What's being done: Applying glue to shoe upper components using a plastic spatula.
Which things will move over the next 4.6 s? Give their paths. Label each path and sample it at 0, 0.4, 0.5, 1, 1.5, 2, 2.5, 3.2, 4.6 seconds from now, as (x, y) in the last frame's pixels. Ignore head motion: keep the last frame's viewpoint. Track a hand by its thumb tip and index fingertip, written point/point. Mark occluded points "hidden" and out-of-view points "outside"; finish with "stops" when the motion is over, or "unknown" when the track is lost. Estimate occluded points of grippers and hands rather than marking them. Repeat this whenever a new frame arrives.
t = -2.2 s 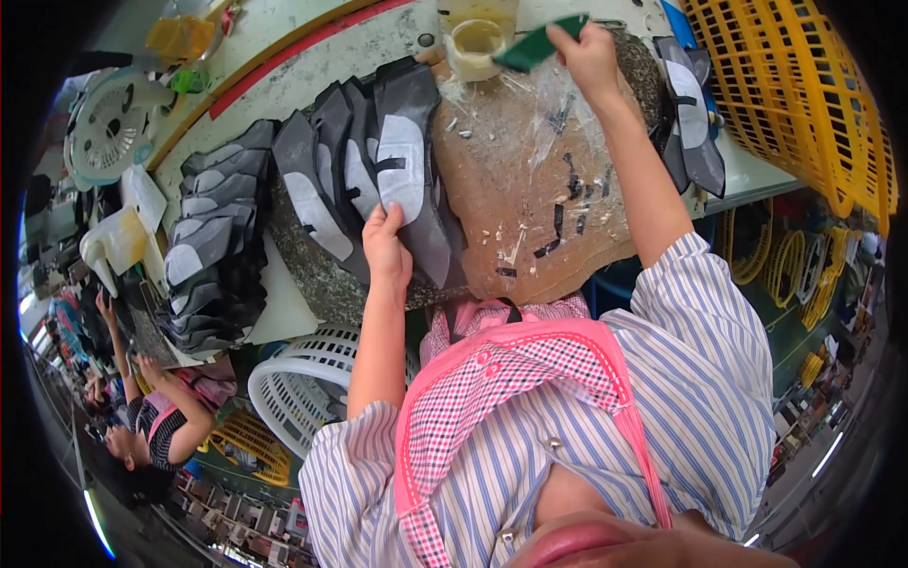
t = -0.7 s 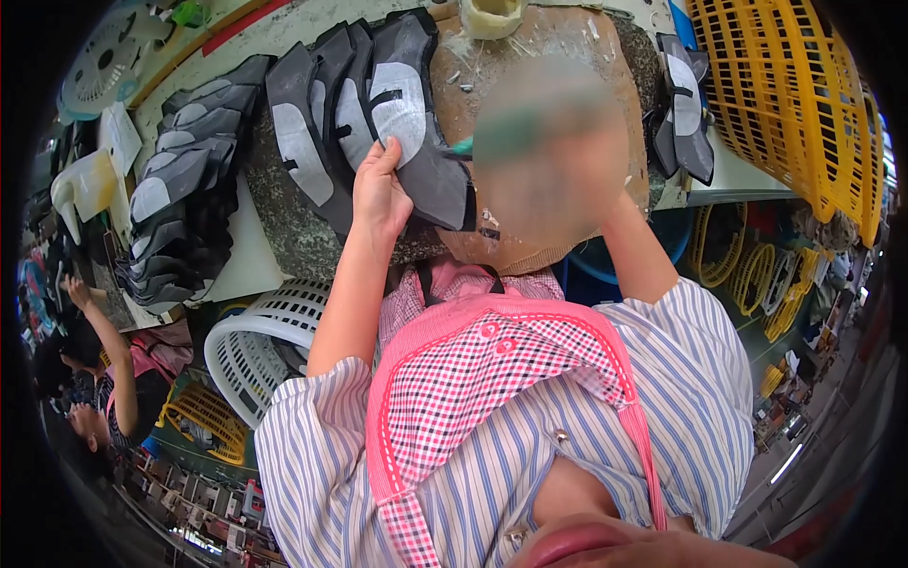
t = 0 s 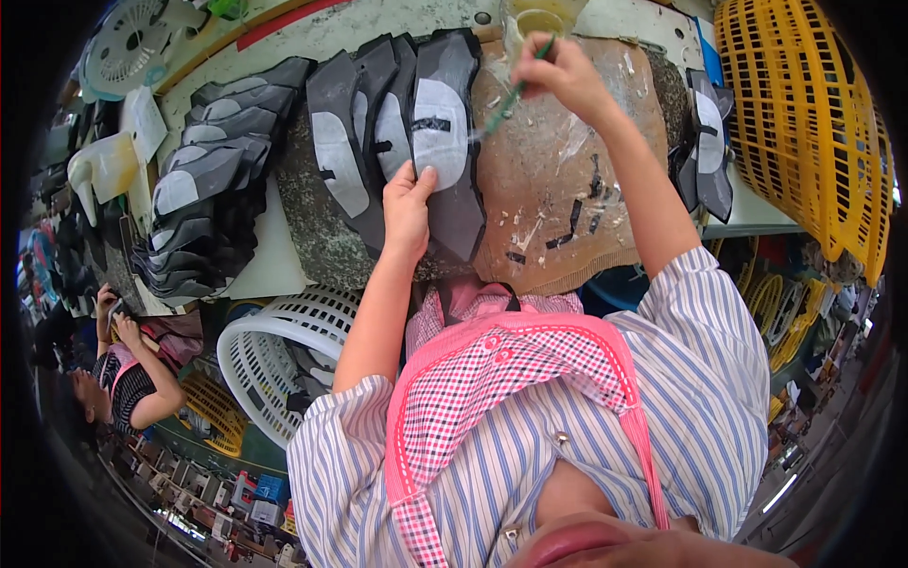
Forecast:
green plastic spatula: (514, 94) (558, 91) (549, 95) (549, 96) (599, 27) (507, 58) (502, 56) (590, 34) (399, 196)
grey shoe upper with white patch: (444, 139) (449, 131) (416, 125) (183, 205) stops
grey shoe upper with white patch: hidden hidden hidden (456, 128) (456, 128) (456, 128) (457, 121) (422, 54) (374, 141)
left hand: (440, 168)/(447, 159) (428, 159)/(440, 147) (384, 146)/(396, 130) (210, 204)/(169, 228) (459, 169)/(428, 144) (458, 160)/(431, 131) (475, 166)/(444, 138) (410, 68)/(410, 51) (355, 165)/(353, 150)
right hand: (508, 69)/(515, 70) (567, 53)/(569, 57) (571, 53)/(569, 58) (574, 65)/(571, 68) (599, 23)/(595, 20) (526, 56)/(518, 50) (505, 60)/(509, 60) (598, 31)/(600, 30) (403, 171)/(399, 169)

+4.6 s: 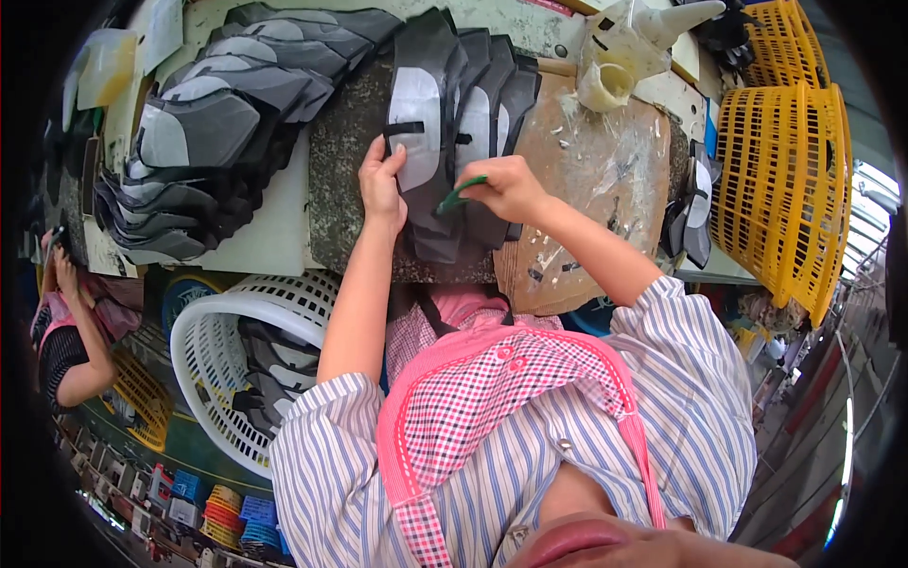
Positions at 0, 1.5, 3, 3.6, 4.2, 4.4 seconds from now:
green plastic spatula: (458, 195) (456, 159) (658, 97) (595, 94) (506, 74) (494, 103)
grey shoe upper with white patch: (421, 131) (415, 133) (134, 200) stops
grey shoe upper with white patch: (475, 128) (475, 128) (425, 131) (443, 122) (448, 142) (437, 142)
left hand: (400, 149)/(399, 133) (405, 156)/(406, 142) (422, 167)/(380, 145) (442, 131)/(429, 119) (438, 150)/(415, 128) (429, 160)/(404, 132)
right hand: (469, 171)/(466, 167) (466, 142)/(479, 142) (660, 96)/(659, 90) (621, 89)/(610, 77) (516, 67)/(512, 60) (501, 99)/(496, 93)

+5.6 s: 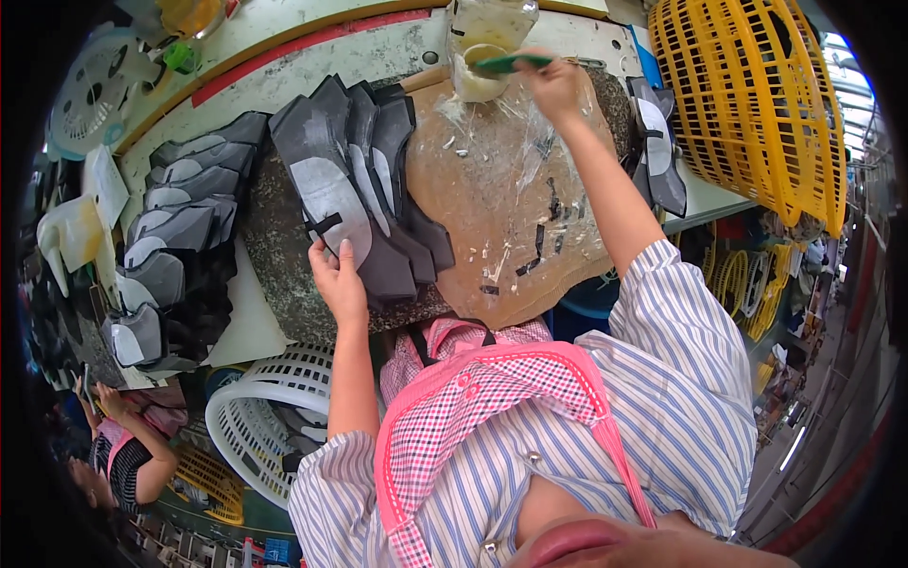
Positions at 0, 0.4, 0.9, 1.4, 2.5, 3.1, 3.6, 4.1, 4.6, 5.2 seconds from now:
green plastic spatula: (508, 64) (522, 97) (410, 237) (401, 222) (425, 199) (406, 244) (426, 163) (527, 59) (448, 100) (398, 101)
grey shoe upper with white patch: (335, 203) (339, 199) (351, 200) (355, 198) (349, 203) (321, 203) (140, 362) (146, 352) stops
left hand: (344, 242)/(329, 235) (337, 230)/(341, 222) (350, 228)/(355, 231) (353, 225)/(359, 232) (361, 232)/(360, 220) (313, 235)/(317, 218) (143, 383)/(144, 383) (342, 250)/(313, 233) (351, 206)/(324, 207) (328, 207)/(329, 194)
right hand: (519, 58)/(519, 56) (533, 81)/(531, 86) (414, 211)/(407, 210) (421, 212)/(416, 213) (420, 195)/(427, 180) (396, 241)/(377, 221) (441, 135)/(433, 134) (536, 62)/(538, 56) (474, 87)/(474, 91) (424, 83)/(418, 86)

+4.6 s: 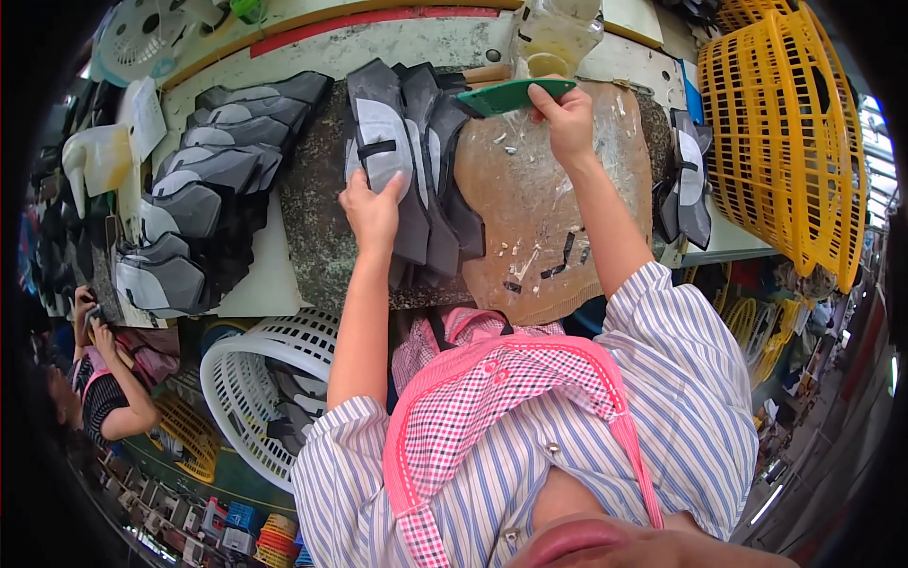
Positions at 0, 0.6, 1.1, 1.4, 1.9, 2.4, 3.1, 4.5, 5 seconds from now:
green plastic spatula: (511, 97) (467, 86) (469, 102) (449, 88) (489, 75) (548, 73) (453, 126) (405, 133) (458, 173)
grey shoe upper with white patch: (386, 149) (385, 166) (411, 170) (413, 168) (409, 167) (404, 172) (417, 166) stops
left hand: (396, 178)/(368, 175) (376, 174)/(378, 162) (407, 190)/(401, 176) (405, 187)/(400, 174) (400, 195)/(387, 186) (405, 211)/(402, 207) (416, 206)/(424, 199) (412, 200)/(426, 196) (409, 200)/(424, 198)
right hand: (538, 90)/(536, 93) (495, 75)/(488, 77) (492, 90)/(485, 92) (460, 88)/(457, 85) (484, 72)/(489, 70) (557, 63)/(560, 65) (471, 116)/(470, 115) (423, 134)/(429, 124) (460, 174)/(470, 167)

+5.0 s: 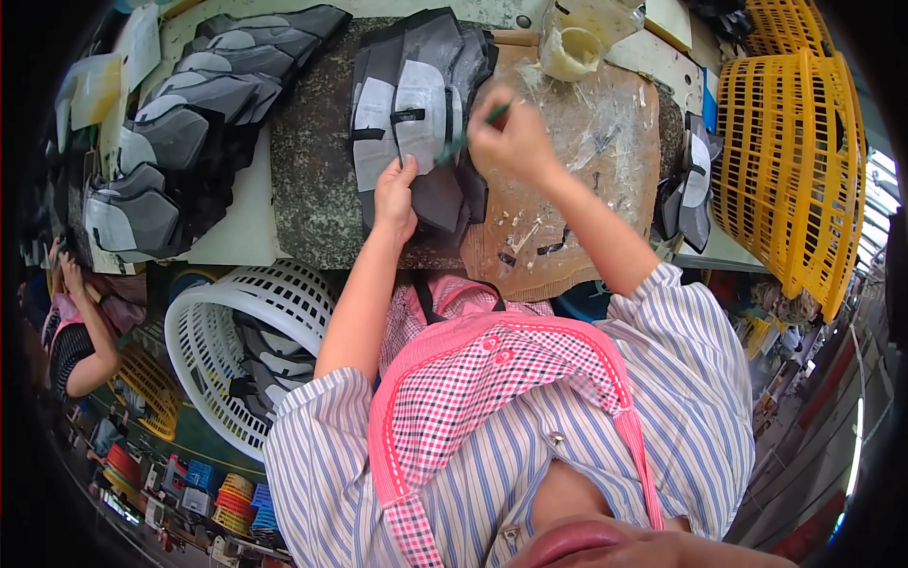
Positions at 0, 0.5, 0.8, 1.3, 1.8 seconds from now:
green plastic spatula: (472, 131) (495, 205) (502, 189) (618, 49) (504, 69)
grey shoe upper with white patch: (423, 118) (223, 69) (99, 225) (117, 213) (117, 213)
left hand: (412, 154)/(428, 154) (216, 121)/(228, 122) (110, 242)/(101, 246) (425, 171)/(405, 144) (435, 148)/(408, 136)
right hand: (474, 132)/(486, 127) (488, 208)/(464, 172) (512, 169)/(494, 141) (614, 59)/(614, 48) (512, 74)/(508, 65)

